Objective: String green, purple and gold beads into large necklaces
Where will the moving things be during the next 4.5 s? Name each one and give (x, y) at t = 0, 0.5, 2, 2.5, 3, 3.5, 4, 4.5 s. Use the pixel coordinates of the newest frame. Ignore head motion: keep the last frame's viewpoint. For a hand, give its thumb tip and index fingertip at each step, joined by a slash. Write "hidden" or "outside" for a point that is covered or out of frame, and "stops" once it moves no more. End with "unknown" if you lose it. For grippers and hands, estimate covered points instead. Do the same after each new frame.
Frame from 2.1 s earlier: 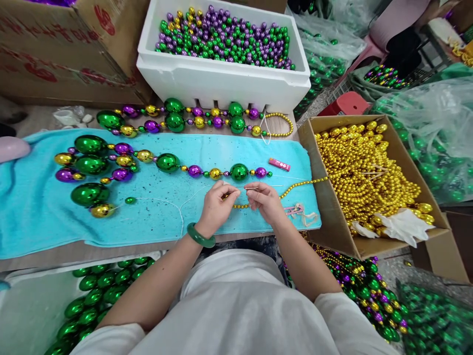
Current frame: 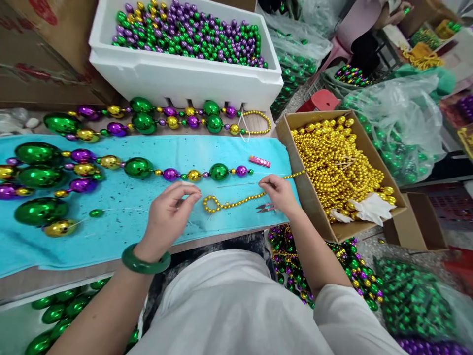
small gold bead strand: (225, 206) (232, 204) (226, 193) (228, 195) (228, 196) (232, 199) (218, 202) (220, 201)
left hand: (202, 194)/(204, 198) (213, 201)/(214, 203) (165, 194)/(160, 195) (152, 192)/(165, 197) (183, 202)/(177, 205) (166, 215)/(161, 215) (263, 192)/(266, 188) (267, 191)/(263, 198)
right hand: (259, 185)/(258, 188) (264, 190)/(259, 192) (273, 191)/(274, 192) (279, 188)/(278, 190) (277, 189)/(276, 191) (277, 189)/(275, 191) (272, 190)/(269, 193) (306, 170)/(303, 172)

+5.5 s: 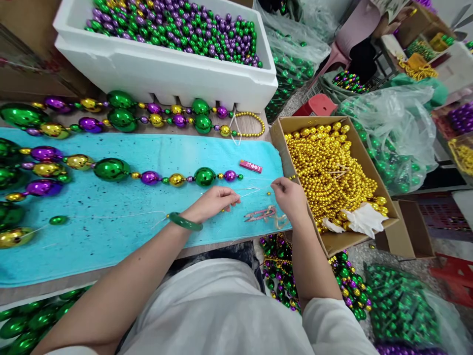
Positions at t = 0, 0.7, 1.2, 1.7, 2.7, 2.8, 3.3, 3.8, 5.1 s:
small gold bead strand: (222, 210) (223, 209) (211, 206) (203, 209) (199, 204) (201, 204) (205, 204) stops
short gold bead strand: (293, 177) (281, 182) stops
left hand: (243, 197)/(238, 204) (220, 200)/(226, 200) (163, 220)/(162, 223) (116, 214)/(116, 224) (103, 218)/(116, 207) (125, 220)/(134, 208) (143, 222)/(145, 208) (155, 219)/(155, 209) (156, 217)/(160, 213)
right hand: (272, 186)/(270, 187) (246, 201)/(247, 204) (260, 190)/(261, 192) (268, 183)/(271, 187) (259, 199)/(260, 200) stops

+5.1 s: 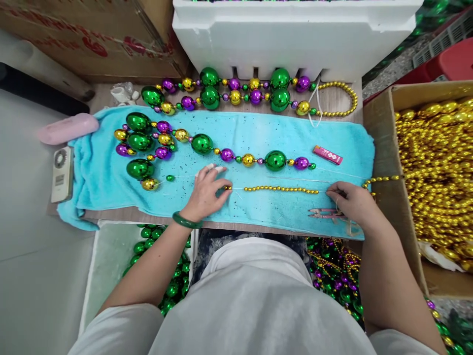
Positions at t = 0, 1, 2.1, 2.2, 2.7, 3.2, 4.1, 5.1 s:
small gold bead strand: (273, 188) (270, 188) (277, 188) (275, 189) (271, 190) (248, 189) (251, 189) (254, 189)
left hand: (230, 190)/(232, 187) (255, 189)/(256, 187) (270, 191)/(269, 190) (263, 192)/(263, 190) (276, 192)/(276, 191) (289, 192)/(288, 191) (289, 196)/(290, 195) (308, 199)/(310, 195)
right hand: (329, 193)/(329, 196) (329, 193)/(329, 196) (329, 193)/(327, 195) (329, 193)/(327, 195) (330, 193)/(326, 195) (330, 193)/(326, 195) (331, 193)/(325, 194) (323, 195)/(315, 197)

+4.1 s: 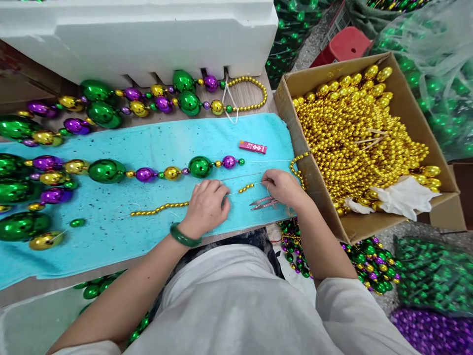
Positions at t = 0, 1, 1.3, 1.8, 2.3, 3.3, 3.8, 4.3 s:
small gold bead strand: (183, 204) (183, 204) (182, 206) (208, 203) (198, 204) (202, 212) (200, 215) (206, 212)
short gold bead strand: (293, 164) (293, 164) (293, 164) (293, 164) (292, 163) (302, 160) (292, 167) (287, 182)
left hand: (225, 199)/(228, 196) (242, 195)/(245, 190) (246, 202)/(247, 199) (204, 201)/(200, 202) (186, 196)/(183, 184) (228, 192)/(231, 196) (235, 191)/(234, 200) (229, 193)/(232, 195)
right hand: (265, 182)/(262, 184) (255, 188)/(250, 191) (245, 192)/(239, 196) (269, 177)/(260, 171) (286, 182)/(280, 181) (321, 151)/(322, 155) (233, 192)/(229, 189) (284, 161)/(285, 165)

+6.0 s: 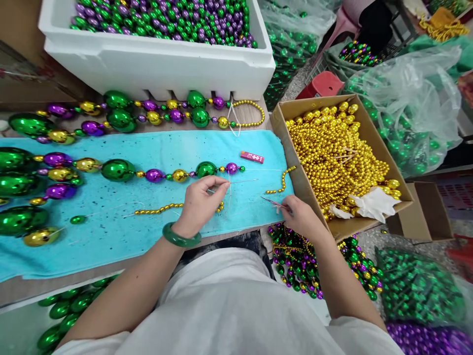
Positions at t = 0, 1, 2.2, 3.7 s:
small gold bead strand: (176, 205) (181, 205) (180, 205) (185, 212)
pink thread snips with cord: (276, 204) (248, 201) (261, 192) (262, 197)
left hand: (228, 184)/(229, 185) (237, 187)/(242, 185) (236, 191)/(241, 192) (182, 193)/(188, 190)
right hand: (280, 207)/(281, 211) (249, 196)/(237, 202) (256, 194)/(254, 192) (250, 170)/(245, 167)

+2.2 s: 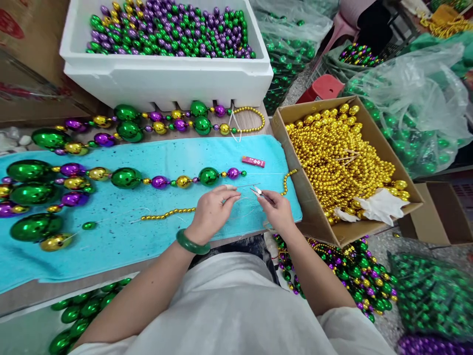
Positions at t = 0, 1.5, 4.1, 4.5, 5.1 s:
small gold bead strand: (183, 210) (187, 217) (161, 207) (150, 210) (169, 219)
large green, purple and gold bead necklace: (126, 177) (126, 177) (84, 189) (81, 198) (62, 201)
left hand: (237, 195)/(243, 196) (185, 198)/(190, 195) (135, 182)/(145, 182) (146, 167)/(159, 165) (205, 168)/(212, 166)
right hand: (258, 198)/(256, 196) (252, 174)/(247, 172) unknown

